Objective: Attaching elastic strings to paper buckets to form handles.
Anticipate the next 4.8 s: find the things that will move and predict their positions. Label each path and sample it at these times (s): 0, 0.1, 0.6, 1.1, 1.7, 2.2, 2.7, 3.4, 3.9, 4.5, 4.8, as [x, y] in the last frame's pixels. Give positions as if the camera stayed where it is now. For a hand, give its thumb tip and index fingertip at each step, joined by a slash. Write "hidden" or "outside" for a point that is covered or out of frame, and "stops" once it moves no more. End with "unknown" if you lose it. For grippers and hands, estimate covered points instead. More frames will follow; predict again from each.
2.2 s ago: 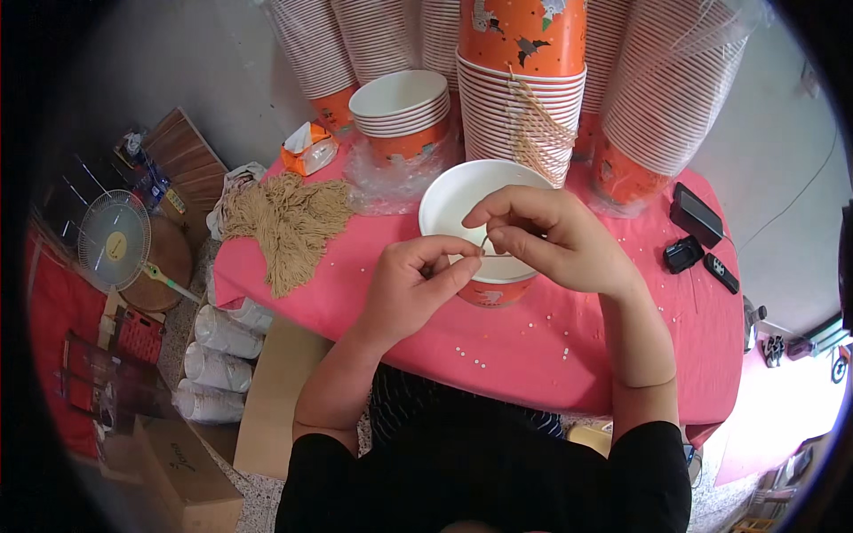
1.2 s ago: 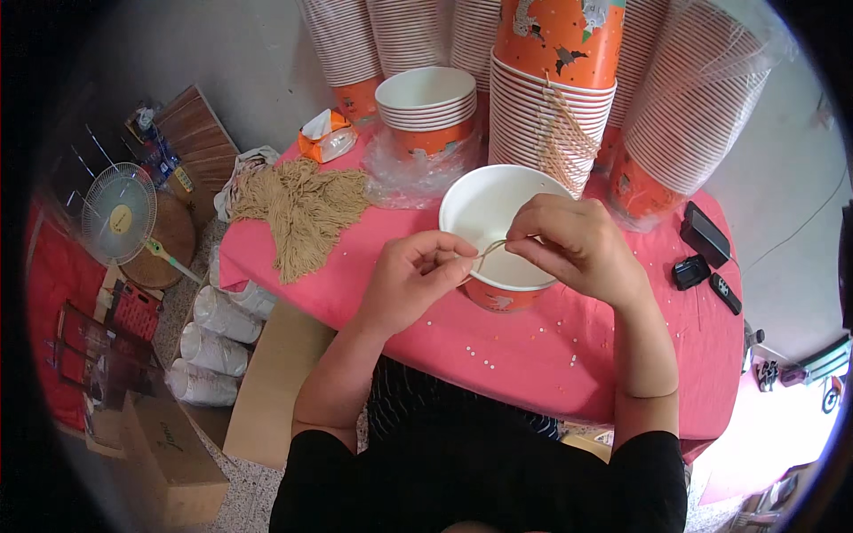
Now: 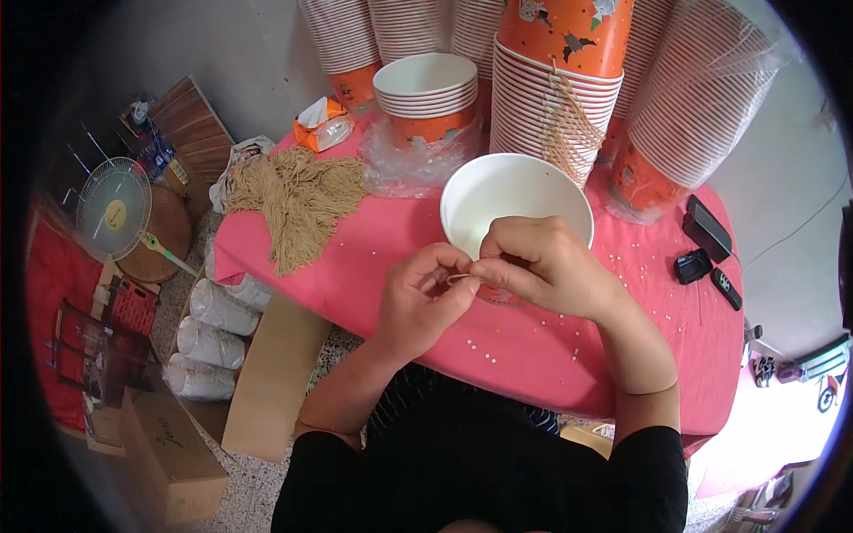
tan elastic string: [465, 276] [465, 276] [475, 280] [480, 263] [476, 257] [478, 261] [478, 258] [486, 248] stops
left hand: [476, 282]/[473, 269] [477, 281]/[472, 269] [481, 284]/[483, 272] [455, 255]/[459, 259] [459, 256]/[465, 257] [462, 261]/[472, 258] [465, 256]/[467, 250] [477, 257]/[476, 245] [479, 262]/[474, 239] [481, 250]/[482, 243] [476, 249]/[476, 244]
right hand: [478, 272]/[495, 267] [477, 275]/[495, 271] [482, 276]/[513, 295] [490, 269]/[490, 259] [489, 265]/[493, 255] [500, 257]/[498, 256] [503, 256]/[497, 256] [508, 249]/[502, 247] [506, 249]/[506, 241] [507, 251]/[504, 243] [505, 244]/[505, 245]

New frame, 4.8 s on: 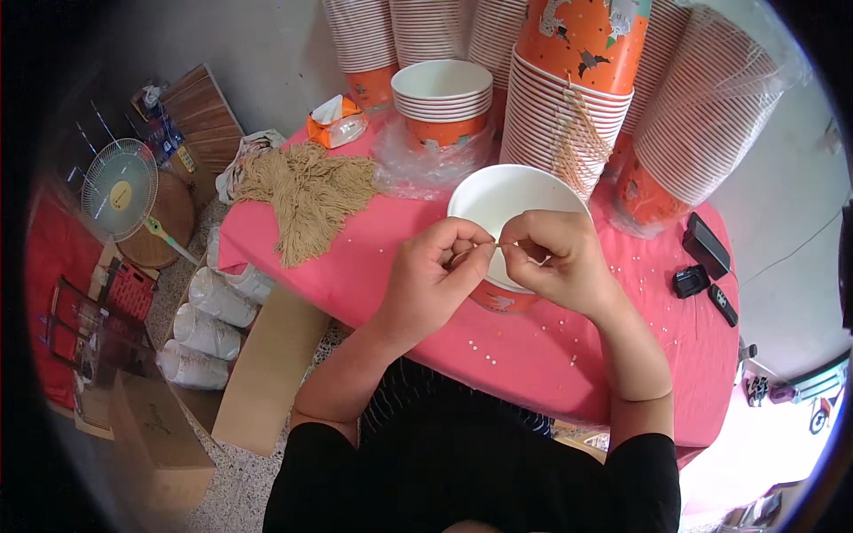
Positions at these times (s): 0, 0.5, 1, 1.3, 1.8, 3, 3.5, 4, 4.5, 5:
orange Halloween paper bucket: [516, 229] [516, 229] [516, 229] [516, 229] [516, 229] [504, 246] [507, 246] [506, 244] [502, 234] [497, 240]
tan elastic string: [498, 245] [497, 248] [497, 246] [491, 250] [495, 253] [526, 246] [506, 242] [540, 228] [554, 209] [535, 222]
left hand: [485, 251]/[485, 246] [478, 251]/[481, 247] [478, 248]/[476, 244] [480, 253]/[479, 245] [478, 255]/[478, 252] [497, 266]/[501, 255] [441, 271]/[433, 260] [432, 272]/[435, 262] [433, 253]/[431, 237] [457, 190]/[459, 187]
right hand: [514, 247]/[514, 247] [514, 251]/[516, 246] [519, 255]/[513, 244] [512, 254]/[506, 247] [517, 260]/[517, 253] [551, 240]/[553, 234] [565, 232]/[569, 216] [633, 190]/[639, 180] [644, 207]/[648, 184] [600, 226]/[574, 201]

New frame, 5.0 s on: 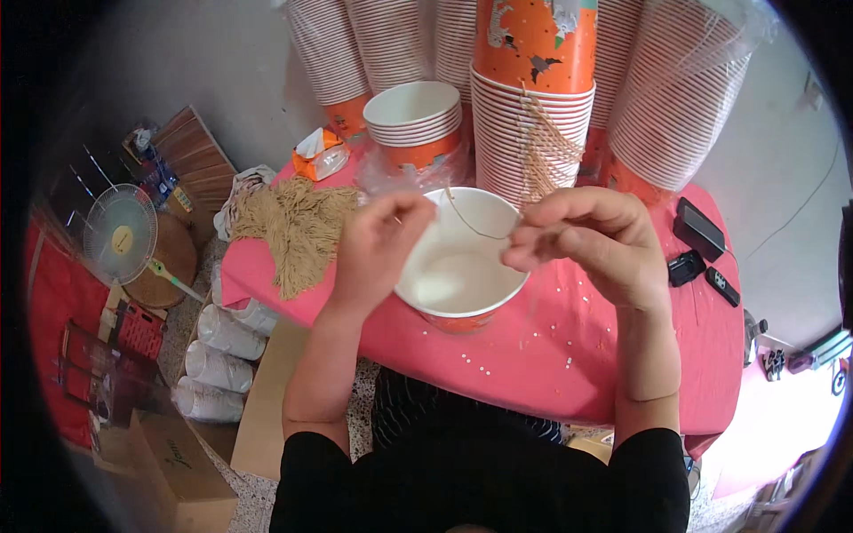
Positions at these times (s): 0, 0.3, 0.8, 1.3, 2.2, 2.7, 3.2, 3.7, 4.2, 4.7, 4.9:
orange Halloween paper bucket: [461, 259] [457, 254] [457, 254] [457, 254] [464, 248] [469, 248] [472, 252] [471, 251] [472, 253] [476, 252] [480, 247]
tan elastic string: [493, 237] [494, 231] [498, 226] [477, 222] [484, 205] [516, 218] [520, 220] [523, 224] [524, 225] stops
left hand: [427, 212]/[430, 208] [512, 304]/[530, 290] [458, 279]/[463, 274] [473, 290]/[466, 282] [446, 335]/[451, 328] [447, 340]/[453, 336] [449, 346]/[454, 341] [450, 344]/[453, 340] [449, 347]/[452, 344] [452, 345]/[454, 339] [454, 327]/[454, 317]
right hand: [561, 232]/[529, 211] [561, 224]/[529, 185] [564, 201]/[561, 186] [489, 294]/[480, 274] [503, 306]/[493, 303] [498, 317]/[502, 313] [501, 317]/[502, 313] [496, 322]/[503, 319] [493, 325]/[503, 320] [493, 334]/[504, 327] [487, 325]/[490, 319]

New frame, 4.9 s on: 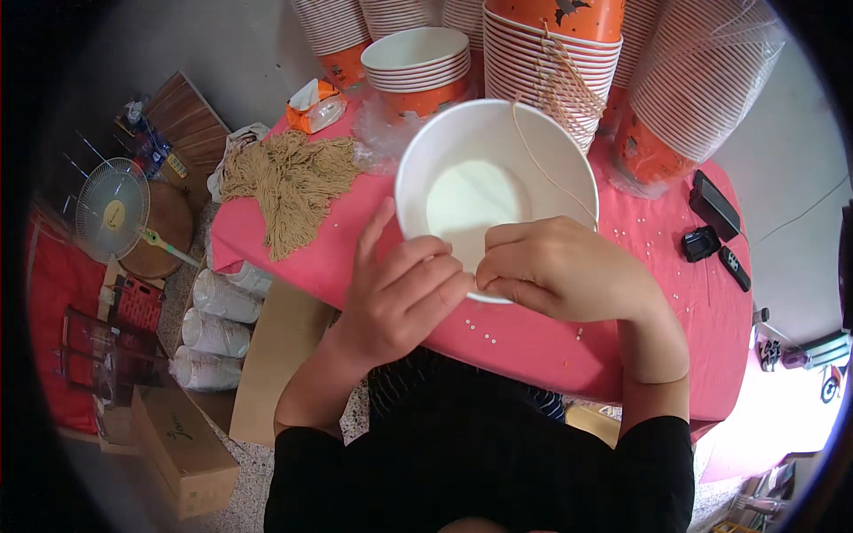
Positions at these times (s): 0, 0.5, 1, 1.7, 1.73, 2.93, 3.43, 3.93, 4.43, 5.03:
tan elastic string: [550, 180] [547, 178] [462, 254] [485, 217] [487, 218] [457, 215] [482, 233] [479, 238] [472, 249] [470, 250]
left hand: [459, 292]/[460, 281] [464, 278]/[447, 264] [406, 243]/[398, 242] [468, 208]/[469, 204] [471, 215]/[472, 210] [433, 223]/[442, 226] [452, 251]/[460, 244] [444, 234]/[457, 246] [468, 260]/[466, 249] [467, 256]/[462, 243]
right hand: [497, 291]/[501, 285] [493, 254]/[483, 248] [510, 245]/[494, 236] [517, 223]/[514, 214] [515, 220]/[512, 211] [487, 256]/[488, 238] [528, 241]/[528, 222] [514, 248]/[516, 233] [488, 253]/[494, 240] [482, 247]/[483, 254]

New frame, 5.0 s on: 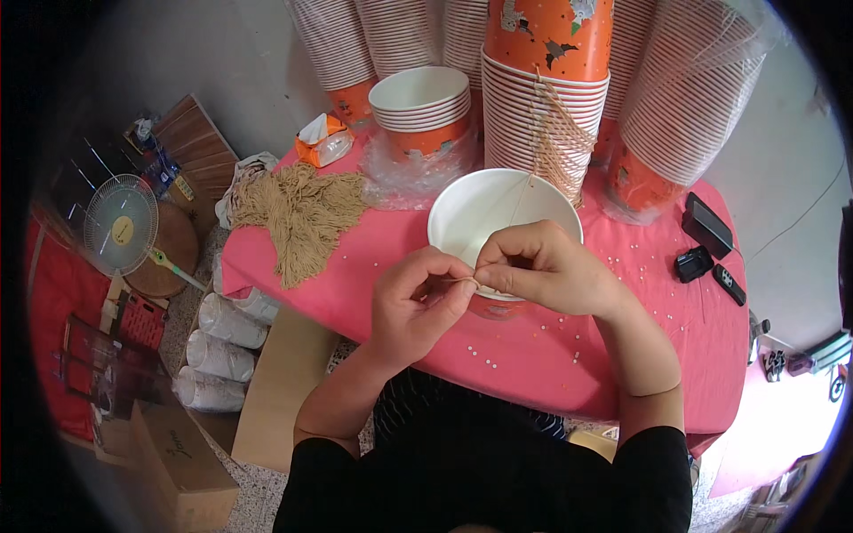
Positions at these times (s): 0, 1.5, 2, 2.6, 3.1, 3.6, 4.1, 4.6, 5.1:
tan elastic string: [472, 280] [471, 267] [470, 266] [469, 266] [485, 255] [493, 249] [464, 271] stops
left hand: [469, 286]/[465, 274] [455, 270]/[452, 261] [450, 265]/[444, 266] [434, 261]/[434, 258] [459, 261]/[459, 246] [480, 266]/[474, 259] [471, 281]/[464, 271] [459, 279]/[451, 273] [455, 280]/[449, 269]
right hand: [482, 277]/[483, 284] [490, 273]/[496, 264] [494, 273]/[498, 262] [512, 270]/[499, 249] [522, 252]/[516, 238] [519, 256]/[513, 241] [491, 287]/[487, 264] [485, 283]/[475, 263] [489, 277]/[489, 264]

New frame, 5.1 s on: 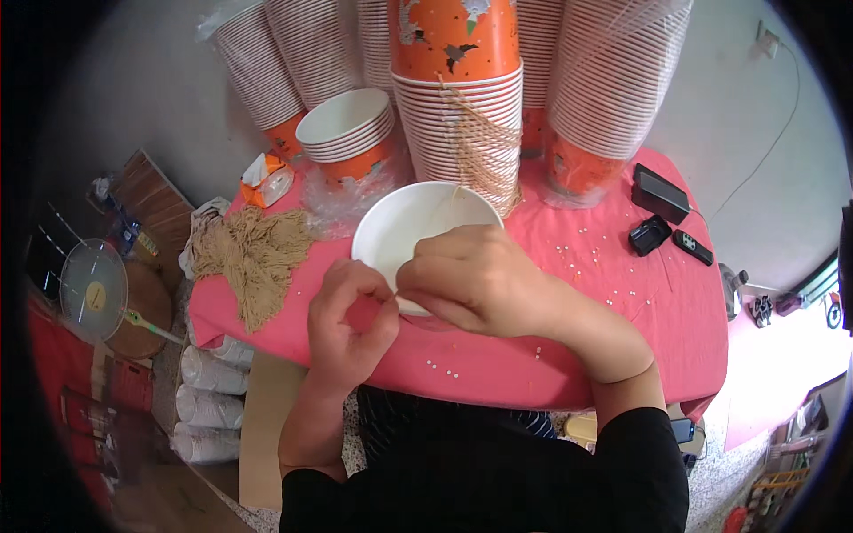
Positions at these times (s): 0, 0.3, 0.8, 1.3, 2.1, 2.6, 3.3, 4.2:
orange Halloween paper bucket: [426, 244] [426, 258] [433, 257] [392, 242] outside outside [471, 23] [418, 27]
tan elastic string: [397, 294] [424, 253] [439, 253] [390, 244] [494, 39] [519, 22] [508, 47] [433, 74]
left hand: [391, 302]/[381, 293] [382, 304]/[373, 296] [388, 308]/[385, 286] [313, 268]/[308, 253] [368, 231]/[369, 224] [374, 241]/[374, 237] [377, 244]/[377, 238] [383, 244]/[383, 239]
right hand: [416, 295]/[412, 283] [455, 226]/[456, 217] [478, 223]/[484, 215] [481, 290]/[462, 246] unknown

